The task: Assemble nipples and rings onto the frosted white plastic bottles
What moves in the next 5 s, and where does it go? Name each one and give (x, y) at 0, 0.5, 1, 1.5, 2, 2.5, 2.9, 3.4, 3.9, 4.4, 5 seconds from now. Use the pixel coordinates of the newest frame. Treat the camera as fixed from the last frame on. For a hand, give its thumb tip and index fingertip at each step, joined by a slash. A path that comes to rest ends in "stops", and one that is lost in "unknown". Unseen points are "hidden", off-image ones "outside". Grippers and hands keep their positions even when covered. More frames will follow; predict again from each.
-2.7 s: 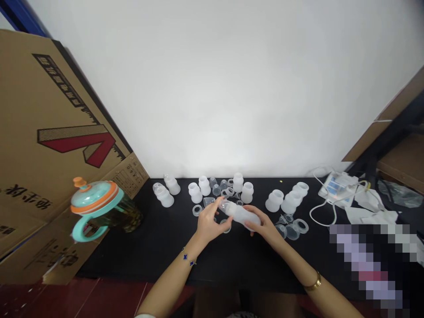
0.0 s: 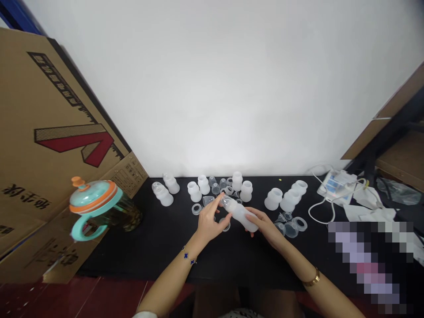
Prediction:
right hand: (244, 214)/(238, 210) (244, 221)/(246, 209) (243, 222)/(244, 210) (246, 214)/(242, 206) (245, 220)/(243, 205) (244, 221)/(242, 207) (248, 211)/(242, 204) (245, 218)/(244, 204) (243, 221)/(244, 206) (242, 220)/(241, 204) (242, 223)/(240, 204)

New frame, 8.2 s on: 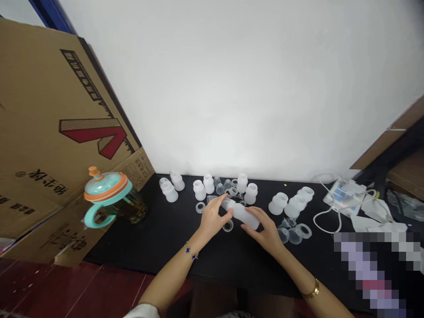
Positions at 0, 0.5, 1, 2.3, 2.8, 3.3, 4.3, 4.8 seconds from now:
frosted white bottle with clear top: (241, 213) (246, 211) (249, 209) (178, 189) (180, 186) (184, 186) (185, 186) (180, 186)
left hand: (229, 208)/(228, 195) (239, 219)/(228, 191) (244, 229)/(239, 198) (175, 194)/(165, 185) (184, 185)/(173, 180) (188, 187)/(180, 181) (192, 200)/(194, 193) (191, 199)/(190, 192)

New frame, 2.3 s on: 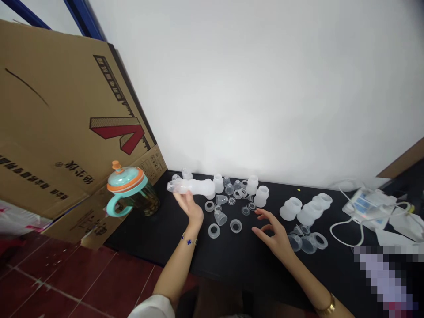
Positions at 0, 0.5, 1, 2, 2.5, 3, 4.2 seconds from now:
left hand: (186, 191)/(177, 181) (194, 182)/(185, 177) (198, 185)/(191, 179) (201, 198)/(203, 191) (201, 197)/(199, 190) (200, 193)/(199, 190) (248, 235)/(248, 236)
right hand: (255, 226)/(257, 211) (258, 225)/(258, 211) (258, 225)/(256, 214) (258, 224)/(255, 216) (255, 224)/(252, 218) (252, 232)/(249, 225) (253, 236)/(250, 235)

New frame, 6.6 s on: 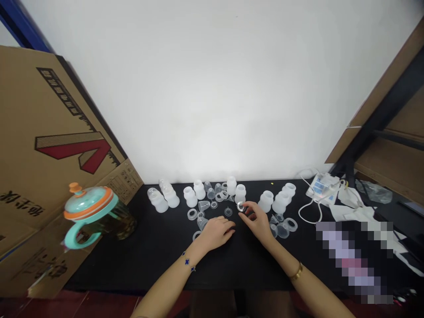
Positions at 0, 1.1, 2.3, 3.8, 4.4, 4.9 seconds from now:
clear silicone nipple: (241, 207) (243, 208) (242, 208) (240, 210) (236, 220) (235, 221)
translucent screw ring: hidden (218, 222) (225, 212) (227, 212) (233, 220) (234, 221)
left hand: (233, 231)/(235, 228) (223, 227)/(226, 214) (229, 219)/(223, 219) (230, 218)/(226, 206) (236, 225)/(234, 215) (236, 226)/(235, 215)
right hand: (241, 212)/(242, 206) (246, 204)/(245, 211) (246, 206)/(244, 208) (243, 208)/(239, 208) (238, 213)/(237, 216) (237, 216)/(234, 219)

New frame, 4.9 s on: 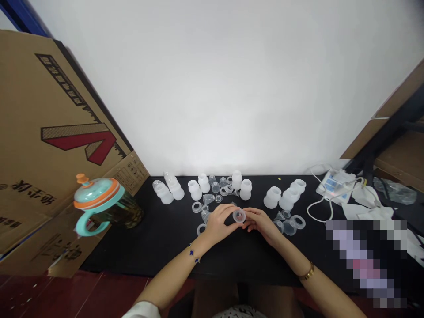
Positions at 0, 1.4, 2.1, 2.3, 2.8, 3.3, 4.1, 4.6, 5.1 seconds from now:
right hand: (242, 211)/(239, 214) (243, 208)/(239, 214) (244, 210)/(239, 215) (243, 211)/(238, 212) (241, 215)/(235, 209) (237, 222)/(233, 214) (238, 220)/(236, 215) stops

